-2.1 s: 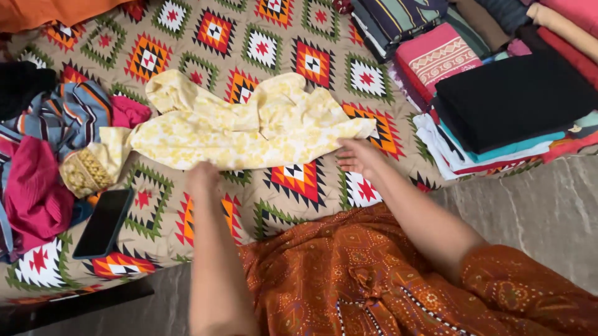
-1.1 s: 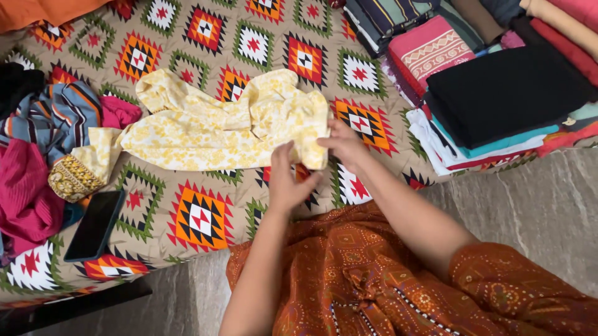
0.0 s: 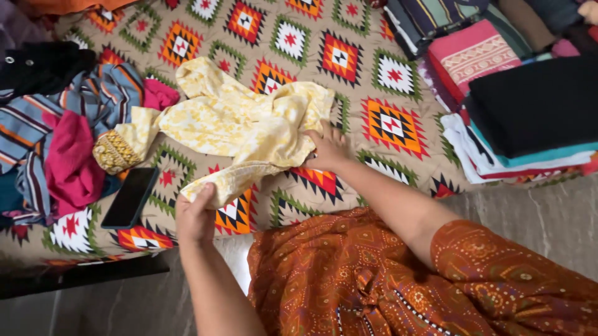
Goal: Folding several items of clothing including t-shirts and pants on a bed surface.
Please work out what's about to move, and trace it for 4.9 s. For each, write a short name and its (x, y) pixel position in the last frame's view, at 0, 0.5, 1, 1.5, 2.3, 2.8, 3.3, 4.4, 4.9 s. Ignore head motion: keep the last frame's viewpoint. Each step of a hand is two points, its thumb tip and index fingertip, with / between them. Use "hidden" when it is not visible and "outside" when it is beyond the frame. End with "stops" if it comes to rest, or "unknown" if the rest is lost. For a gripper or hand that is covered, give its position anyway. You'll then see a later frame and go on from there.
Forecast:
yellow and white floral long-sleeved top: (245, 127) (278, 122) (283, 131) (261, 124) (265, 120) (268, 123) (279, 112) (324, 83) (329, 107)
left hand: (209, 185)/(211, 177) (305, 187)/(309, 179) (365, 218)/(371, 207) (320, 140)/(324, 124) (336, 133)/(337, 120) (318, 148)/(317, 135) (268, 148)/(269, 136) (241, 82)/(242, 74) (279, 157)/(278, 152)
right hand: (307, 164)/(304, 133) (405, 46)/(405, 32) (396, 86)/(393, 53) (385, 138)/(353, 138) (357, 132)/(348, 104) (381, 129)/(377, 114) (454, 120)/(451, 111) (483, 73)/(490, 59) (521, 2)/outside

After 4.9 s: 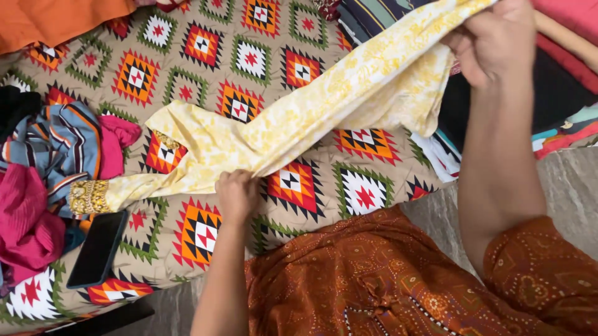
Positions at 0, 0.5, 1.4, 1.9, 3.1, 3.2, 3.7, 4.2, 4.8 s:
yellow and white floral long-sleeved top: (294, 121) (231, 47) (242, 157) (240, 155) (246, 152) stops
left hand: (253, 176)/(250, 171) (83, 104)/(79, 98) (184, 221)/(182, 228) (192, 223)/(186, 233) (208, 213)/(202, 200) (214, 216)/(215, 204) (213, 215)/(215, 211) (209, 224)/(210, 218) (241, 200)/(225, 178)
right hand: (454, 6)/outside (408, 11)/outside (355, 123)/(353, 113) (356, 117)/(358, 92) (364, 130)/(371, 119) (364, 127)/(369, 121) (366, 125)/(372, 118) (368, 118)/(361, 93) (381, 127)/(382, 106)

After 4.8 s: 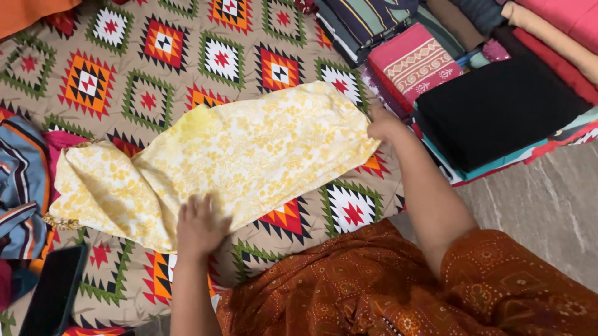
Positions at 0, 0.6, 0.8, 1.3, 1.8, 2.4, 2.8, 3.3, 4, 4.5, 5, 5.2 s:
yellow and white floral long-sleeved top: (229, 163) (239, 161) (242, 160) (257, 183) (242, 176) (258, 175) (255, 180) (259, 178) (241, 180) (249, 180) (236, 184) (232, 200)
left hand: (226, 217)/(207, 194) (246, 181)/(219, 169) (230, 179)/(202, 174) (211, 131)/(196, 129) (212, 139)/(209, 131) (241, 172)/(238, 167) (239, 173)/(232, 158) (241, 175)/(226, 157) (164, 171)/(146, 168) (98, 186)/(95, 189) (60, 221)/(71, 203) (172, 184)/(161, 165)
right hand: (370, 130)/(370, 108) (298, 151)/(305, 126) (331, 132)/(343, 113) (344, 96)/(335, 90) (345, 102)/(342, 95) (351, 100)/(349, 92) (338, 108)/(333, 96) (320, 127)/(327, 108) (245, 178)/(242, 149) (248, 180)/(246, 152) (246, 179)/(242, 152) (227, 164)/(224, 157)

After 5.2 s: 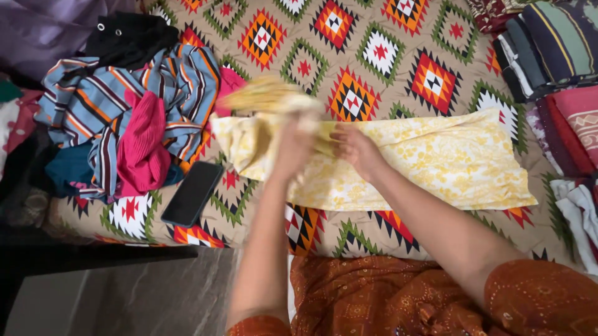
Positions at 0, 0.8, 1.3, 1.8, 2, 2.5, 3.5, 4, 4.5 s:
yellow and white floral long-sleeved top: (341, 171) (366, 163) (378, 168) (380, 167) (383, 165) (382, 168) (365, 164) (360, 163) (343, 170)
left hand: (299, 134)/(295, 114) (241, 130)/(231, 122) (278, 139)/(263, 126) (269, 109)/(263, 107) (238, 50)/(234, 44) (312, 21)/(306, 11) (200, 2)/outside (71, 13)/outside outside
right hand: (345, 138)/(340, 131) (396, 126)/(387, 125) (423, 135)/(423, 126) (423, 128)/(432, 116) (430, 75)/(429, 69) (336, 98)/(334, 78) (385, 42)/(380, 26) unknown

